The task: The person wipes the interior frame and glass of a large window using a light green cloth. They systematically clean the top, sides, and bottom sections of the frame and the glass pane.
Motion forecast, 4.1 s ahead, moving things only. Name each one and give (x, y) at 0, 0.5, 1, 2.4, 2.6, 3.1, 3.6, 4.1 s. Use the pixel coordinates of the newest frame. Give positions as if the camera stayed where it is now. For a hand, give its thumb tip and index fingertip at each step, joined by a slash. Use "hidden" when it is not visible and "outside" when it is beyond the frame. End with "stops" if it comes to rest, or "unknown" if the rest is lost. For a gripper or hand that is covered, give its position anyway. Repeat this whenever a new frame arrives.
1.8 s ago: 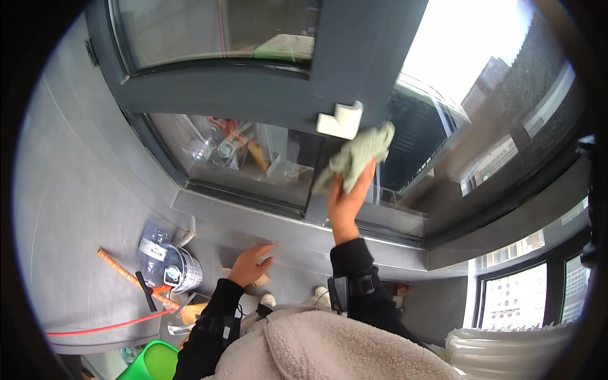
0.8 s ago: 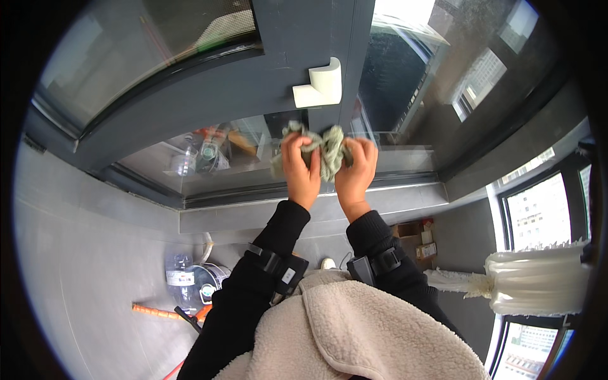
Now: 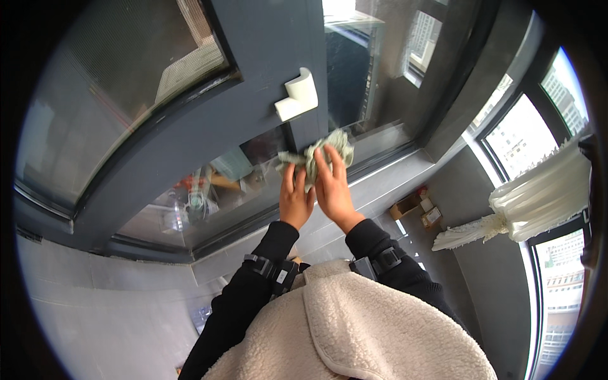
light green cloth: (321, 155) (319, 114) (300, 149) (300, 145) (302, 142) (285, 169) (269, 191) (260, 173)
left hand: (311, 188)/(303, 168) (315, 150)/(306, 122) (303, 167)/(326, 140) (309, 159)/(313, 133) (304, 155)/(319, 130) (291, 177)/(315, 155) (264, 197)/(286, 177) (254, 190)/(270, 162)
right hand: (321, 181)/(318, 151) (313, 158)/(315, 120) (322, 176)/(329, 147) (310, 182)/(319, 146) (314, 183)/(321, 144) (336, 205)/(330, 199) (333, 211)/(326, 207) (322, 217)/(315, 212)

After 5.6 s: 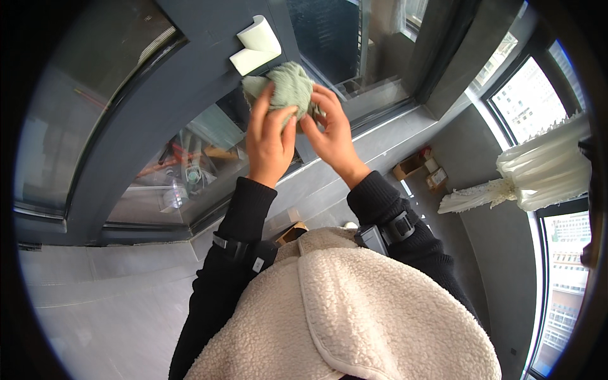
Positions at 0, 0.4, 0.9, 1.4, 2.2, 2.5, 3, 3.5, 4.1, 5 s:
light green cloth: (284, 90) (310, 139) (309, 163) (306, 133) (308, 155) (312, 114) (317, 148) (317, 156) (318, 153) (291, 123)
left hand: (294, 118)/(293, 105) (305, 165)/(319, 147) (308, 191)/(314, 172) (325, 158)/(326, 141) (297, 179)/(309, 168) (294, 151)/(314, 133) (298, 181)/(314, 158) (300, 189)/(317, 162) (310, 182)/(323, 158) (286, 162)/(284, 133)
right hand: (303, 116)/(304, 95) (318, 156)/(317, 134) (314, 177)/(310, 165) (313, 160)/(312, 135) (296, 168)/(303, 156) (297, 135)/(309, 116) (301, 160)/(301, 164) (301, 163)/(304, 161) (300, 161)/(300, 155) (275, 143)/(279, 129)

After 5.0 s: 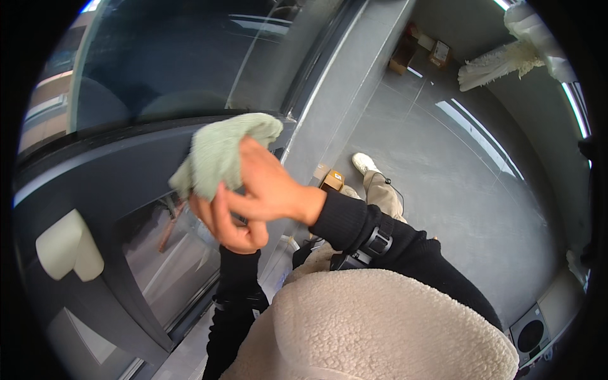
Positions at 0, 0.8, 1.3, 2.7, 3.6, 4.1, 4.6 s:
light green cloth: (220, 152) (183, 172) (184, 148) (84, 302) hidden hidden hidden
left hand: (250, 199)/(219, 177) (213, 209)/(179, 202) (237, 184)/(209, 167) (137, 322)/(120, 325) (136, 314)/(120, 316) stops
right hand: (222, 191)/(216, 166) (194, 214)/(206, 183) (186, 182)/(187, 156) (102, 278)/(66, 324) unknown

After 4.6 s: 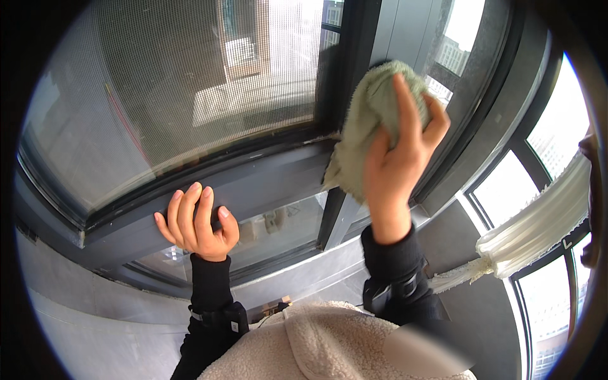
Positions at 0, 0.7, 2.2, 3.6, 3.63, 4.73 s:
light green cloth: (380, 120) (351, 151) (208, 202) (214, 216) (215, 216) (280, 207)
left hand: (219, 206)/(207, 187) (221, 208)/(210, 187) (134, 232)/(116, 210) (132, 233)/(114, 211) (132, 233)/(114, 212) (157, 265)/(141, 248)
right hand: (391, 141)/(398, 88) (357, 165)/(378, 126) (205, 237)/(177, 224) (230, 237)/(199, 228) (233, 239)/(204, 228) (294, 198)/(286, 170)

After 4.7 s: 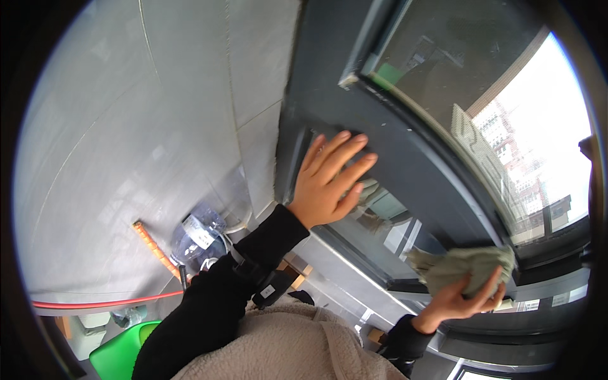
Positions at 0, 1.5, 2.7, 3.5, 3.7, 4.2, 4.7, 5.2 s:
light green cloth: (465, 270) (388, 146) (373, 193) (320, 189) (338, 164) (306, 151) (287, 174) (297, 142)
left hand: (353, 182)/(365, 158) (262, 118)/(228, 82) (261, 129)/(244, 95) (263, 130)/(247, 96) unknown
right hand: (474, 274)/(498, 264) (376, 172)/(373, 130) (366, 203)/(362, 178) (319, 197)/(310, 179) (331, 182)/(323, 156) (307, 179)/(298, 152) (283, 188)/(273, 166) (291, 162)/(277, 135)

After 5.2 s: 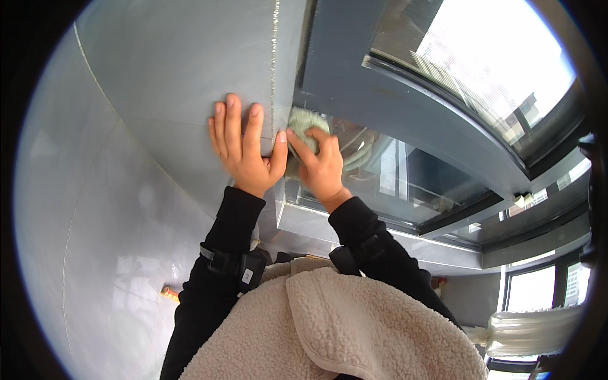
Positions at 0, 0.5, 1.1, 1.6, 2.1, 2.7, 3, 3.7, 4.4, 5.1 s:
light green cloth: (306, 133) (329, 155) (428, 178) (433, 189) (504, 183) (485, 157) (496, 160) (480, 145) (421, 112) (463, 132)
right hand: (306, 155)/(286, 133) (337, 172)/(321, 156) (422, 181)/(448, 169) (433, 196)/(447, 179) (496, 189)/(523, 185) (469, 167)/(495, 153) (473, 169)/(497, 146) (463, 150)/(479, 132) (395, 131)/(395, 97) (435, 132)/(464, 114)

